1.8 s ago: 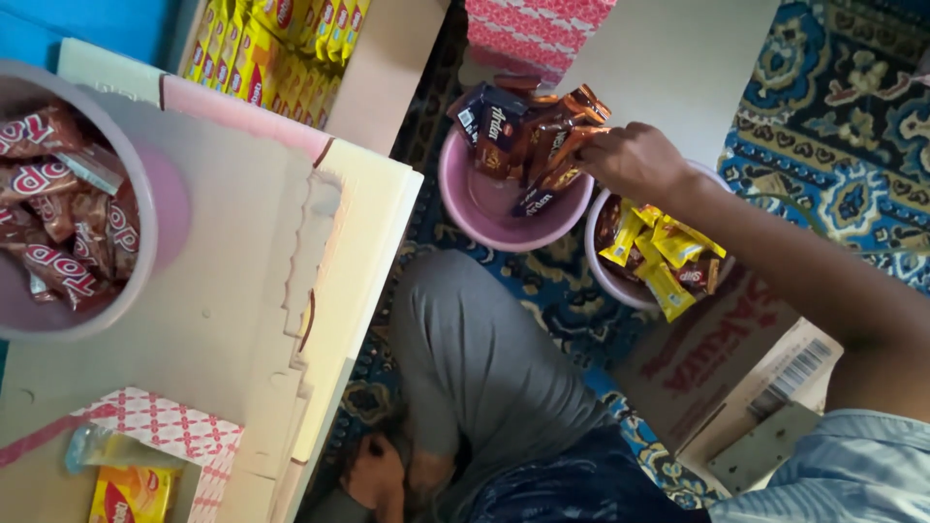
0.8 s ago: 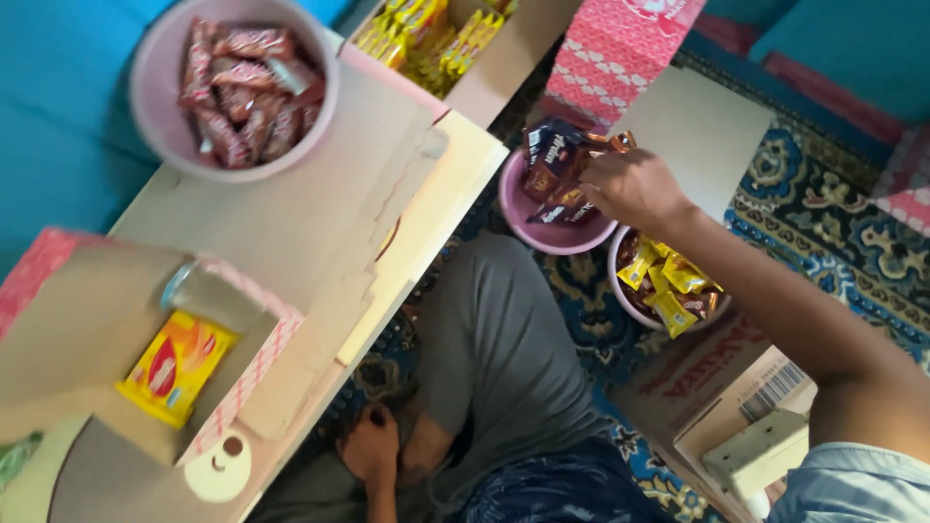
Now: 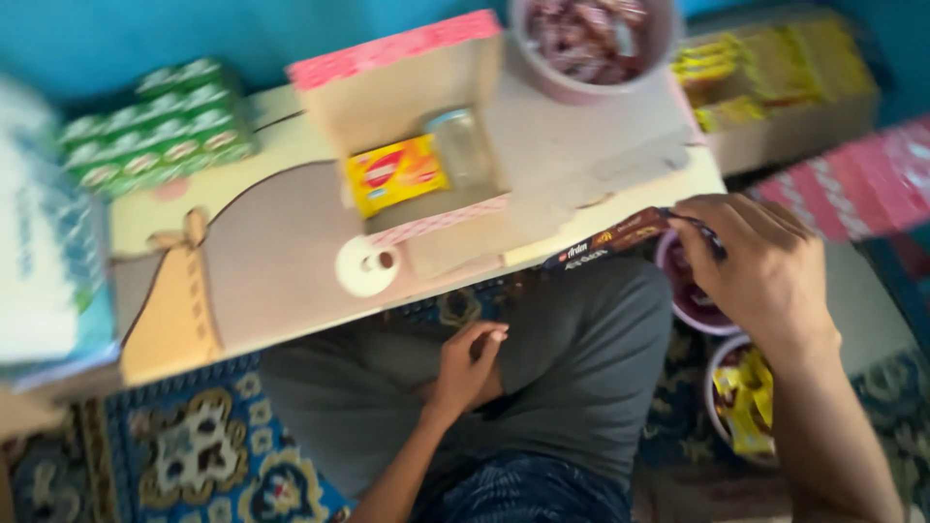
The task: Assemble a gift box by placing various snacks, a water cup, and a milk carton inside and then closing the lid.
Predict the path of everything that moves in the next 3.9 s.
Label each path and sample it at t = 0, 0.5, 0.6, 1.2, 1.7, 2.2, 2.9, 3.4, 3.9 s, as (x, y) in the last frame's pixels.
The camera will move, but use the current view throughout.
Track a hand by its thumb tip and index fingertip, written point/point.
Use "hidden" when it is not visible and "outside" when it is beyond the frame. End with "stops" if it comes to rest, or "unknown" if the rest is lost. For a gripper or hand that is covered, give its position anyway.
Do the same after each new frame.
Arden biscuit pack, navy and brown: (613, 240) (469, 256) (458, 260) (429, 274) (433, 274) (440, 275) (446, 268) (443, 266) (437, 244)
left hand: (497, 334)/(507, 330) (397, 325)/(393, 297) (385, 326)/(384, 304) (343, 326)/(344, 319) (339, 312)/(335, 311) (340, 309)/(334, 308) (362, 301)/(349, 293) (363, 298)/(350, 288) (358, 271)/(336, 246)
right hand: (678, 221)/(686, 215) (540, 219)/(549, 215) (529, 221)/(539, 215) (514, 229)/(522, 224) (531, 227)/(533, 228) (535, 225)/(539, 226) (537, 227)/(538, 223) (529, 230)/(531, 222) (516, 214)/(520, 175)

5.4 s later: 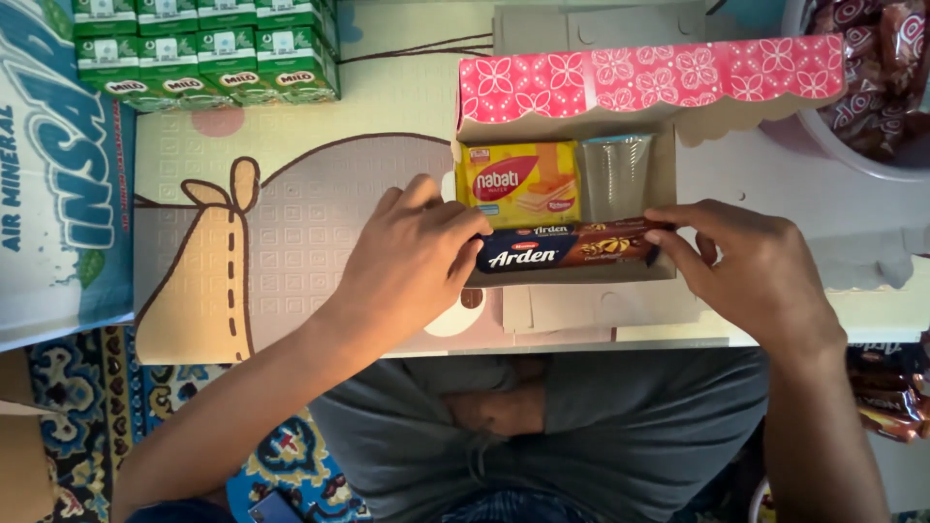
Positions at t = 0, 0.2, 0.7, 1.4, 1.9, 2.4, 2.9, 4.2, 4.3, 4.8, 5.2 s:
left hand: (474, 244)/(470, 235) (475, 244)/(475, 234) (474, 246)/(474, 234) (477, 246)/(476, 232) (482, 252)/(477, 232) (470, 287)/(456, 280) (439, 333)/(397, 287) (451, 323)/(409, 273) (451, 323)/(409, 273) (453, 324)/(411, 274) (452, 324)/(412, 281)
right hand: (656, 238)/(654, 216) (652, 241)/(648, 222) (647, 240)/(640, 229) (639, 247)/(635, 232) (641, 245)/(640, 227) (678, 245)/(678, 239) (659, 301)/(705, 268) (629, 298)/(656, 256) stops

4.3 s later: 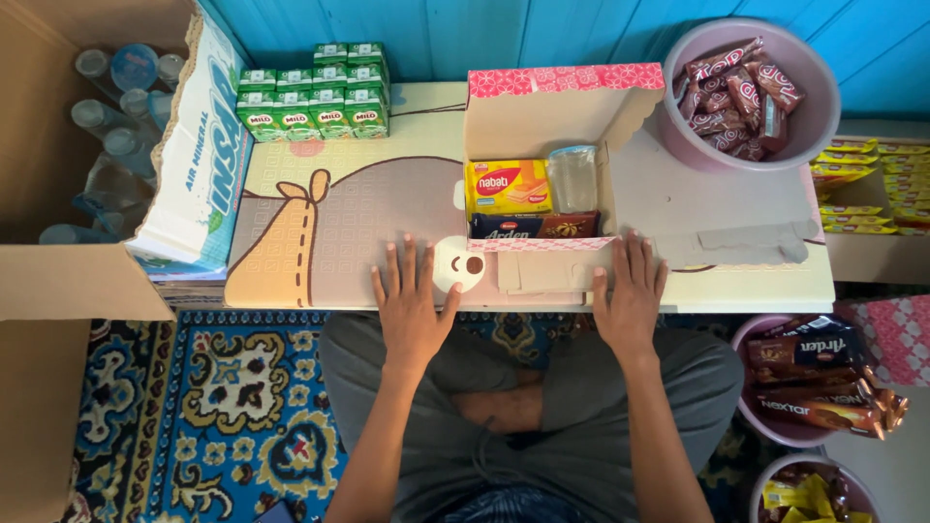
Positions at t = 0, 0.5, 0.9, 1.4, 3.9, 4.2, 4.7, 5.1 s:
Top chocolate wafer, red-brown wrapper: hidden hidden hidden hidden (745, 97) (745, 91) (768, 84) (770, 109)
left hand: (460, 285)/(430, 246) (462, 286)/(432, 247) (461, 287)/(432, 254) (493, 355)/(480, 324) unknown
right hand: (596, 269)/(614, 240) (596, 270)/(616, 241) (597, 270)/(616, 239) (600, 269)/(617, 236) (737, 99)/(754, 86) (741, 94)/(753, 82) (760, 98)/(775, 72) (769, 130)/(787, 101)

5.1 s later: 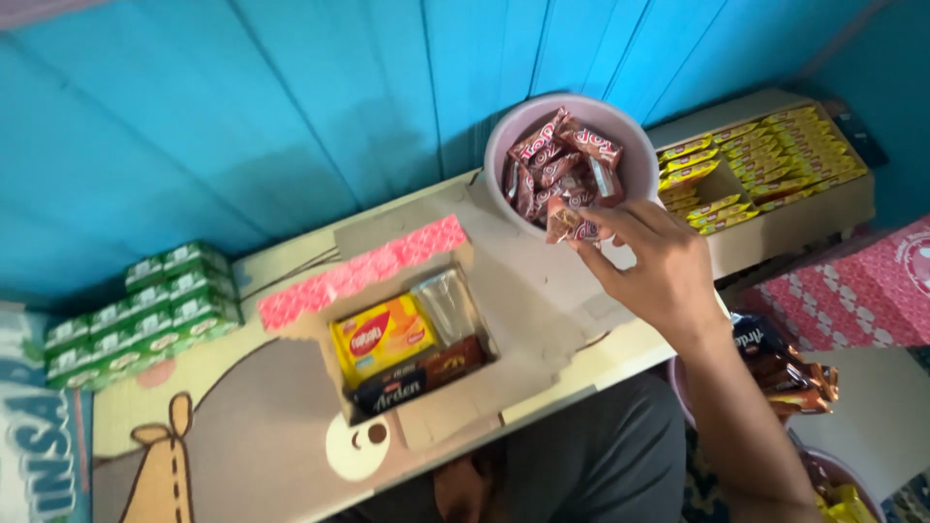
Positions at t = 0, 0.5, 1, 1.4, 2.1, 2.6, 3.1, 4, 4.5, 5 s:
Top chocolate wafer, red-brown wrapper: (571, 222) (524, 381) (473, 508) outside outside outside outside outside (418, 480) (386, 398)
right hand: (581, 239)/(581, 215) (531, 399)/(537, 372) (490, 517)/(484, 499) outside outside outside outside/(385, 519) outside/(403, 502) outside/(419, 437) (415, 437)/(375, 358)

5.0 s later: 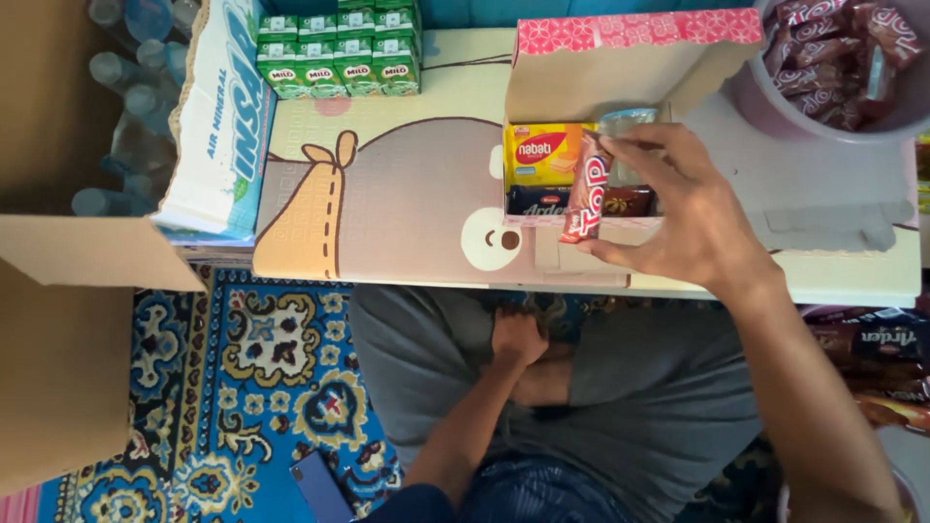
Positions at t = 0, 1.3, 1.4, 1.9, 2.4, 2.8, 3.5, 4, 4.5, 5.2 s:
Top chocolate wafer, red-brown wrapper: (587, 190) (517, 144) (517, 147) (519, 159) (518, 165) (514, 164) (510, 157) (510, 155) (513, 153) (519, 157)
left hand: (547, 327)/(530, 333) (548, 311)/(532, 305) (549, 311)/(532, 306) (550, 316)/(533, 321) (552, 304)/(534, 310) (548, 299)/(532, 305) (548, 311)/(533, 317) (550, 307)/(533, 313) (549, 320)/(535, 318) (550, 327)/(539, 319)
right hand: (587, 243)/(607, 141) (527, 179)/(525, 113) (526, 182)/(525, 117) (532, 190)/(535, 132) (531, 198)/(533, 139) (531, 188)/(533, 142) (528, 179)/(519, 129) (527, 178)/(519, 128) (527, 175)/(519, 127) (613, 175)/(622, 164)

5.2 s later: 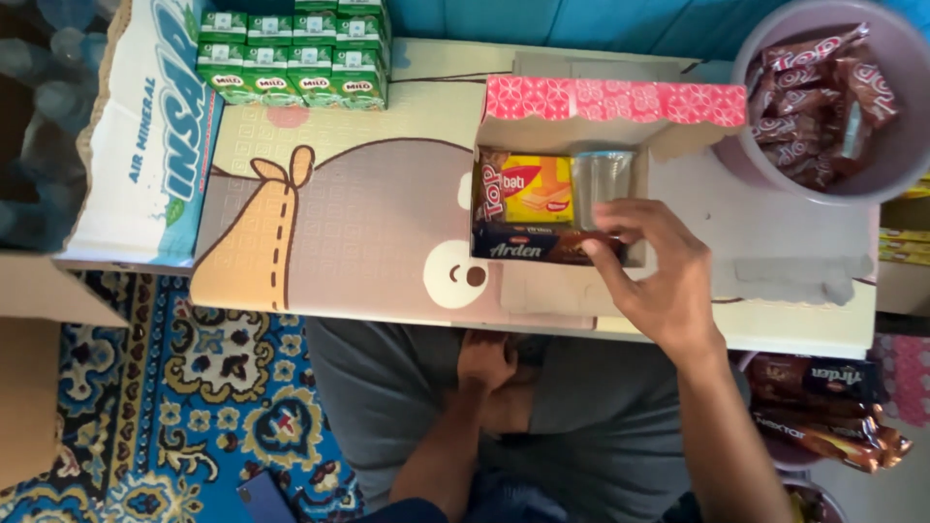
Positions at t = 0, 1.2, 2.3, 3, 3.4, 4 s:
left hand: (517, 350)/(506, 339) (512, 350)/(503, 353) (499, 354)/(492, 345) (495, 354)/(492, 347) (498, 355)/(484, 353) (510, 355)/(498, 355)
right hand: (586, 239)/(596, 228) (625, 298)/(638, 276) (759, 404)/(768, 387) (795, 486)/(804, 469) (730, 433)/(748, 415) (556, 323)/(573, 291)

